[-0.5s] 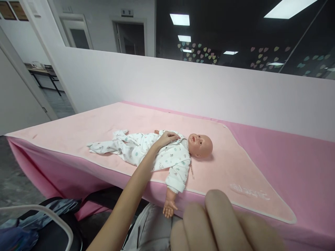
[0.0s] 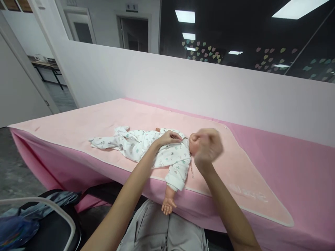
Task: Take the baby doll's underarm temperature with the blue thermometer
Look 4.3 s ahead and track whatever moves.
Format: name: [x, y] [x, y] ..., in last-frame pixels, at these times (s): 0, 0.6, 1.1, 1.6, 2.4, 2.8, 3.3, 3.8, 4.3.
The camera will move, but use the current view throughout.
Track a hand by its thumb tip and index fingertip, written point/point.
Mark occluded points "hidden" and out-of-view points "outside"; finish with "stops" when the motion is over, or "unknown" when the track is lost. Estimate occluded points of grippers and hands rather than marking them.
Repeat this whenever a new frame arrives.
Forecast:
left hand: [181, 141]/[182, 141] [180, 138]/[181, 136] [180, 139]/[181, 138] [181, 146]/[183, 141] [179, 141]/[182, 139] [178, 140]/[179, 138] [168, 148]/[169, 145] [168, 149]/[171, 144] [165, 149]/[169, 146]
right hand: [205, 136]/[198, 140] [181, 144]/[179, 145] [182, 144]/[181, 142] [182, 144]/[181, 141] [183, 144]/[180, 141] [182, 144]/[179, 141] [168, 146]/[166, 145] [171, 147]/[170, 147] [171, 147]/[169, 148]

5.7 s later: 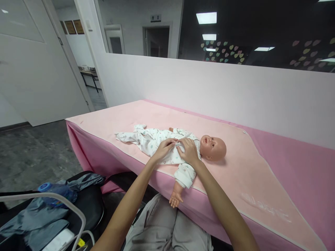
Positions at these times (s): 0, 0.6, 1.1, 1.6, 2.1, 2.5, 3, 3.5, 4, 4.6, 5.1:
left hand: [176, 142]/[179, 144] [167, 148]/[169, 144] stops

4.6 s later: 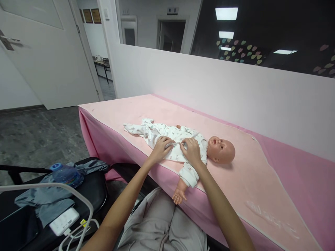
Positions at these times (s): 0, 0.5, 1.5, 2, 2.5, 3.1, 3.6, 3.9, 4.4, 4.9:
blue thermometer: hidden hidden hidden hidden hidden hidden hidden [206, 168] [254, 109] [209, 122]
left hand: [173, 145]/[176, 144] [173, 146]/[175, 143] [171, 144]/[175, 145] [171, 144]/[174, 146] [171, 143]/[173, 145] [173, 143]/[174, 143] [170, 140]/[173, 140] [183, 127]/[186, 125] [189, 128]/[190, 128] [188, 128]/[190, 128]
right hand: [181, 143]/[181, 144] [181, 144]/[182, 144] [180, 144]/[182, 144] [180, 143]/[181, 144] [181, 143]/[182, 144] [181, 143]/[181, 144] [198, 153]/[196, 150] [207, 170]/[208, 173] [249, 114]/[244, 128] [217, 116]/[227, 125]

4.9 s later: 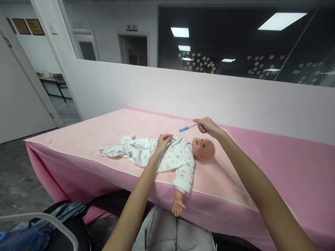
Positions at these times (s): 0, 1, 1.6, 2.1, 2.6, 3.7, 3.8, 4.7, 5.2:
blue thermometer: [188, 128] [187, 132] [198, 146] [197, 166] hidden hidden hidden hidden hidden
left hand: [172, 137]/[173, 136] [172, 137]/[173, 136] [175, 137]/[176, 136] [188, 145]/[186, 147] [185, 146]/[186, 145] stops
right hand: [194, 121]/[203, 127] [193, 125]/[201, 129] [208, 138]/[214, 149] [200, 168]/[200, 173] [186, 141]/[182, 141] [184, 150]/[179, 143] [184, 149]/[179, 143] [183, 150]/[178, 143] [185, 147]/[180, 142]

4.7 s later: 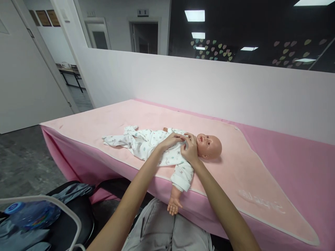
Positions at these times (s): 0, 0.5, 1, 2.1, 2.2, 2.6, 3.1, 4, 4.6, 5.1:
left hand: [184, 141]/[188, 141] [186, 141]/[189, 141] [176, 142]/[177, 143] [173, 143]/[175, 141] [172, 144]/[175, 140] [174, 145]/[177, 142] [175, 145]/[176, 142] [174, 144]/[176, 143] [161, 145]/[163, 146] [164, 149]/[165, 147]
right hand: [186, 146]/[180, 138] [187, 143]/[182, 137] [186, 143]/[180, 139] [177, 145]/[175, 145] stops

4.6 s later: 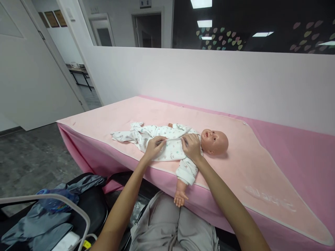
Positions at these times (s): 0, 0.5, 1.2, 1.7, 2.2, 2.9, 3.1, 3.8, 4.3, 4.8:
blue thermometer: hidden hidden hidden hidden [204, 161] [194, 133] hidden hidden hidden hidden
left hand: [165, 140]/[167, 141] [169, 144]/[169, 142] [169, 142]/[165, 143] [164, 139]/[164, 136] [190, 134]/[194, 129] [185, 124]/[184, 123] [187, 129]/[185, 126] [187, 125]/[183, 128] [188, 127]/[181, 130] [190, 129]/[181, 129]
right hand: [183, 139]/[182, 141] [183, 139]/[182, 141] [183, 140]/[182, 143] [182, 141]/[181, 143] [205, 163]/[207, 162] [201, 134]/[198, 135] [189, 127]/[188, 128] [196, 141]/[193, 142] [224, 131]/[213, 134] [225, 130]/[220, 130]

